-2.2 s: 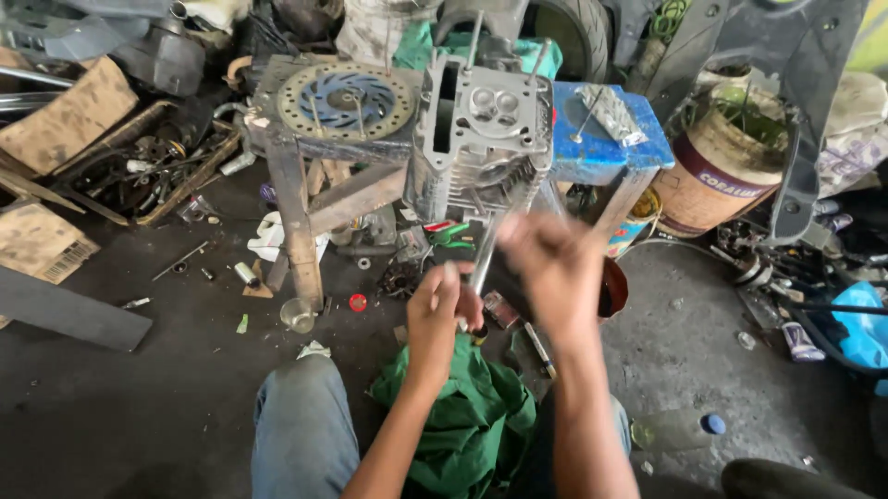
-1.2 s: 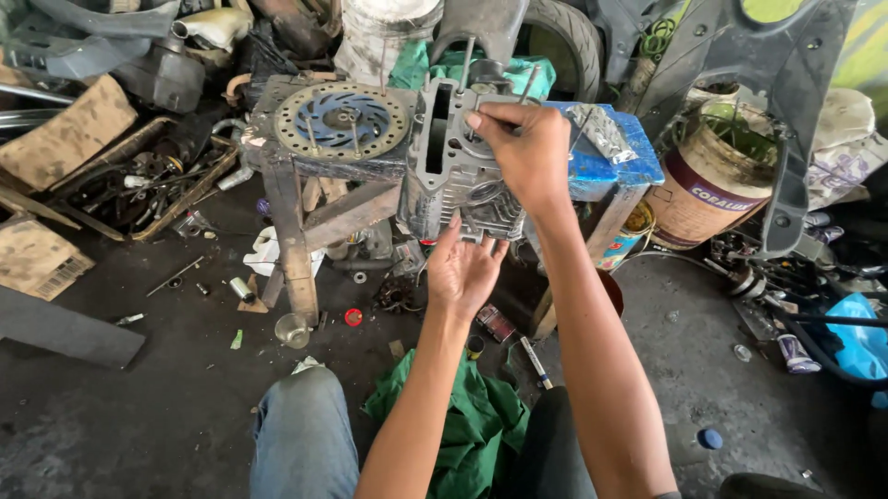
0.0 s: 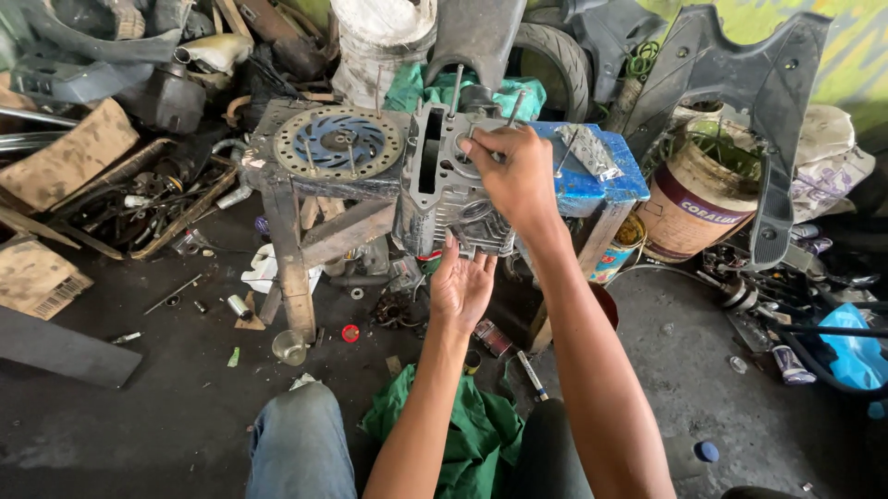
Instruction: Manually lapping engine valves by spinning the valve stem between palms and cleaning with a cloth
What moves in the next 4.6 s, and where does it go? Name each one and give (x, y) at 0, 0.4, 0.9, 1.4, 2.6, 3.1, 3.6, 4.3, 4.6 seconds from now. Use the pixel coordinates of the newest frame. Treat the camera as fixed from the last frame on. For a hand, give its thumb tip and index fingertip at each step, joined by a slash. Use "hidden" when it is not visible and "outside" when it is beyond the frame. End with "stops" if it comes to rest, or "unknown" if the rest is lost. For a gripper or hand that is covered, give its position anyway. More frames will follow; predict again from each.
green cloth: (465, 432) (465, 432) (465, 432) (465, 432) (410, 444) (420, 476) (411, 481) (394, 489) (394, 489)
left hand: (449, 234)/(452, 216) (448, 234)/(453, 216) (451, 237)/(448, 226) (435, 275)/(428, 249) (301, 362)/(292, 386) outside unknown
right hand: (463, 145)/(467, 133) (460, 147)/(465, 135) (510, 125)/(501, 99) (597, 202)/(609, 164) (401, 428)/(398, 431) (366, 415)/(369, 417) (372, 424)/(369, 419) (422, 317)/(427, 299) (440, 256)/(437, 241)

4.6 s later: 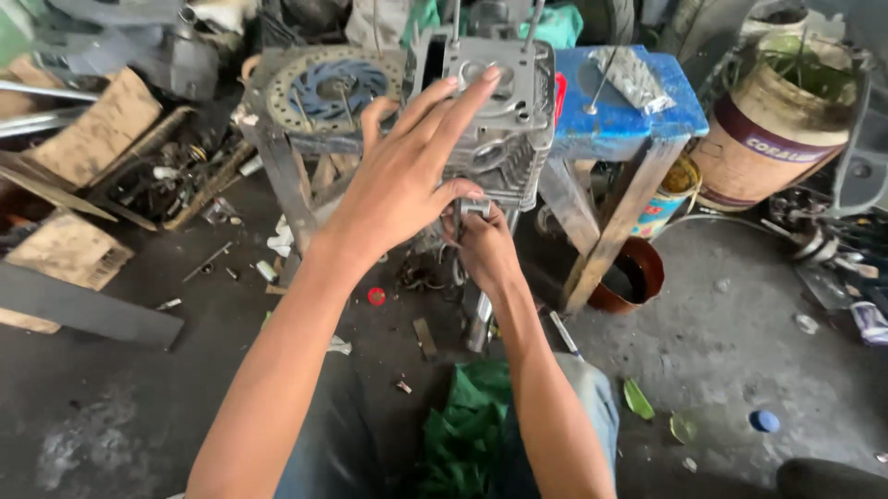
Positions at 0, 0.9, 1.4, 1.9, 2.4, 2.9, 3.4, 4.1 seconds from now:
left hand: (473, 194)/(485, 75) (473, 164)/(496, 60) (466, 153)/(486, 68) (446, 147)/(453, 84) (434, 153)/(452, 102) (437, 151)/(453, 93) (459, 145)/(458, 91) (453, 161)/(460, 89)
right hand: (462, 215)/(458, 198) (452, 205)/(463, 181) (457, 206)/(463, 182) (449, 203)/(456, 180) (441, 203)/(445, 181) (443, 220)/(447, 200) (422, 215)/(426, 199) (447, 222)/(450, 210)

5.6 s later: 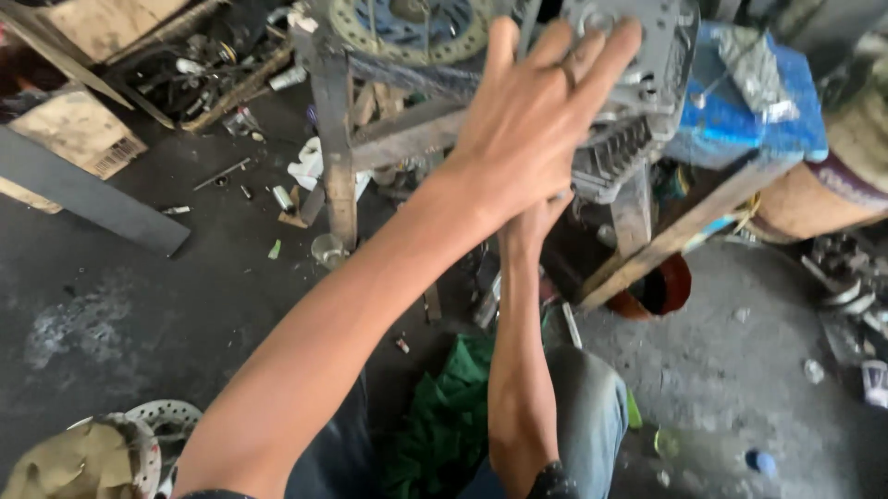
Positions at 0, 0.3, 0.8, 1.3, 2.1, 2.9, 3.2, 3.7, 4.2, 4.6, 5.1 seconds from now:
thin grey rubber hose: hidden hidden hidden (459, 234) hidden hidden hidden (509, 214) (510, 199) (503, 206) (517, 214)
steel engine valve: hidden hidden hidden hidden hidden hidden hidden (589, 32) (590, 10) (594, 16) (589, 23)
left hand: (548, 110)/(628, 14) (545, 116)/(618, 45) (623, 123)/outside (626, 124)/(605, 28) (612, 123)/(591, 29) (615, 130)/(583, 39) (625, 127)/(589, 37) (465, 218)/(454, 191) (476, 187)/(506, 213) (477, 194)/(496, 212) (480, 220)/(487, 229)
right hand: (500, 178)/(506, 174) (515, 175)/(522, 171) (524, 172)/(537, 170) (529, 179)/(546, 169) (523, 177)/(526, 166) (512, 157)/(503, 159) (502, 152)/(491, 159) (503, 221)/(499, 228) (520, 218)/(515, 210) (511, 223)/(491, 224) (510, 229)/(488, 227)

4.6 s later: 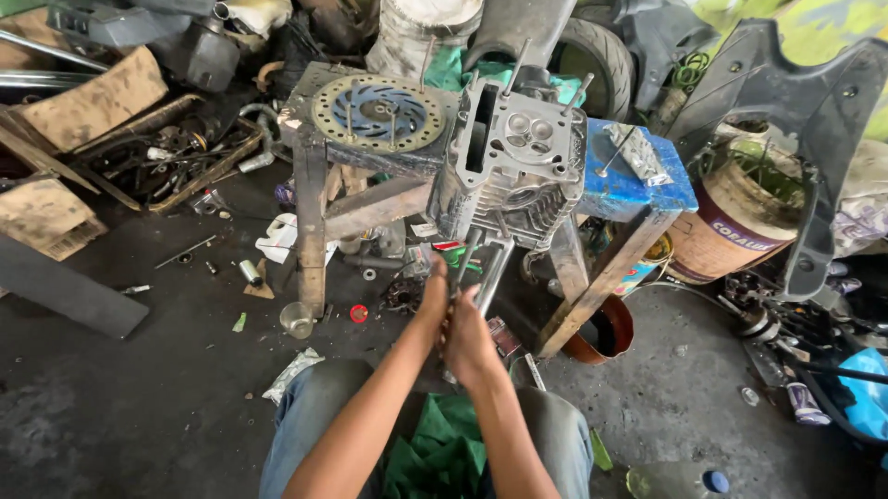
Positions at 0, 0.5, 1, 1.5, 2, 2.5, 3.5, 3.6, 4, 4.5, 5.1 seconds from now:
thin grey rubber hose: (463, 266) (476, 273) (467, 283) (480, 276) (472, 280) (471, 278) (484, 284) (477, 284) (477, 272) (465, 288) (467, 281)
left hand: (441, 256)/(458, 272) (444, 280)/(450, 289) (451, 264)/(457, 270) (465, 270)/(470, 269) (435, 262)/(429, 274) (436, 282)/(432, 290) (455, 267)/(466, 284) (449, 259)/(468, 279) (447, 280)/(465, 290) (445, 261)/(458, 273) (445, 272)/(454, 283)
right hand: (472, 279)/(454, 282) (471, 286)/(452, 285) (490, 287)/(464, 285) (483, 269)/(463, 276) (485, 279)/(452, 283) (479, 271)/(457, 280) (490, 286)/(446, 285) (493, 285)/(448, 283) (478, 278)/(457, 283) (490, 271)/(458, 280) (490, 270)/(455, 280)

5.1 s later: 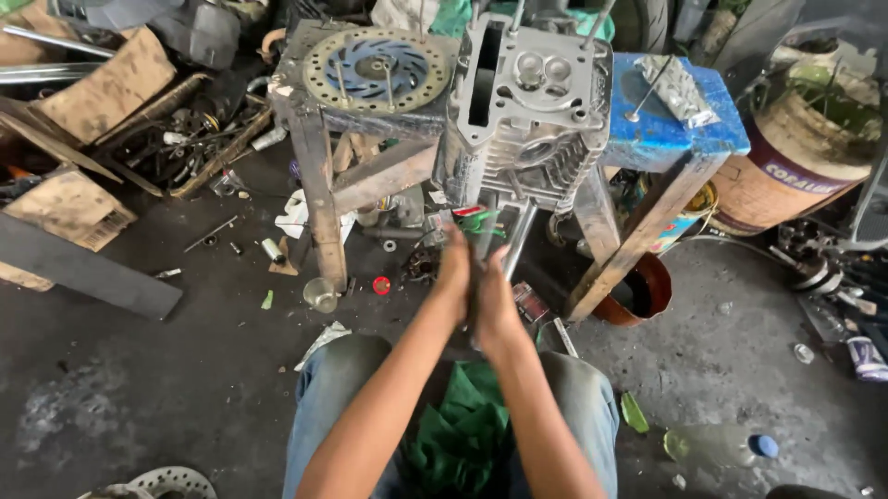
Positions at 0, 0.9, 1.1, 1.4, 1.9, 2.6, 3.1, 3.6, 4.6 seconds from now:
steel engine valve: (529, 65) (532, 55) (540, 65) (549, 59) (543, 62) (532, 66) (535, 51) (538, 69) (546, 53)
left hand: (461, 234)/(472, 245) (478, 238)/(478, 249) (494, 237)/(483, 242) (486, 233)/(490, 245) (479, 221)/(472, 232) (453, 222)/(462, 228) (448, 218)/(454, 226) (442, 224)/(458, 231) (448, 219)/(456, 222)
right hand: (507, 230)/(471, 242) (507, 241)/(473, 240) (501, 238)/(445, 239) (502, 239)/(448, 239) (498, 240)/(448, 240) (494, 252)/(458, 257) (493, 246)/(473, 250) (515, 246)/(482, 248) (505, 234)/(472, 241)

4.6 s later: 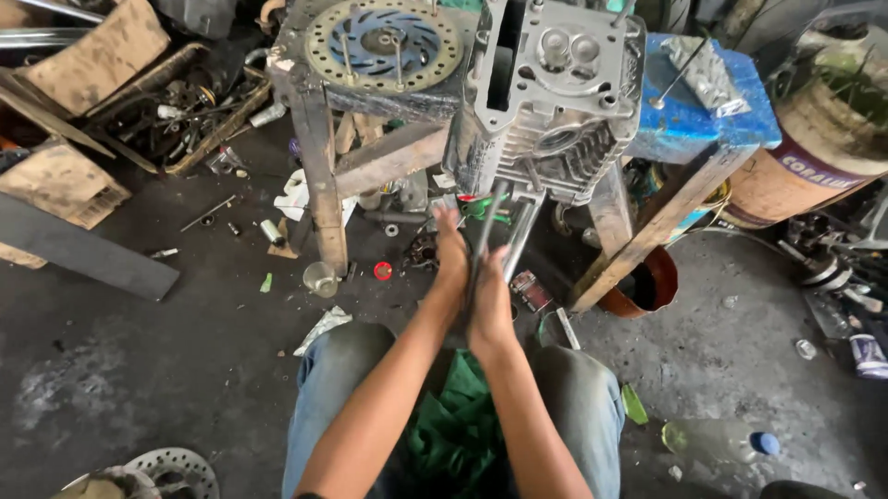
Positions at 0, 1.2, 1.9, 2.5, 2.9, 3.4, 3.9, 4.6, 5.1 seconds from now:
thin grey rubber hose: (483, 243) (497, 238) (493, 235) (492, 239) (503, 234) (492, 245) (507, 241) (504, 238) (497, 237)
steel engine valve: (555, 43) (555, 46) (567, 40) (557, 44) (553, 48) (538, 56) (554, 47) (541, 50) (550, 54)
left hand: (452, 216)/(460, 218) (466, 219)/(468, 221) (455, 207)/(464, 211) (460, 210)/(467, 208) (454, 219)/(459, 212) (452, 225)/(458, 218) (484, 229)/(485, 223) (453, 220)/(465, 211) (448, 216)/(464, 202)
right hand: (513, 234)/(477, 239) (520, 235)/(480, 236) (516, 248)/(476, 237) (514, 237)/(478, 242) (521, 231)/(484, 242) (522, 251)/(473, 250) (511, 249)/(458, 241) (535, 237)/(496, 237) (508, 244)/(475, 252)

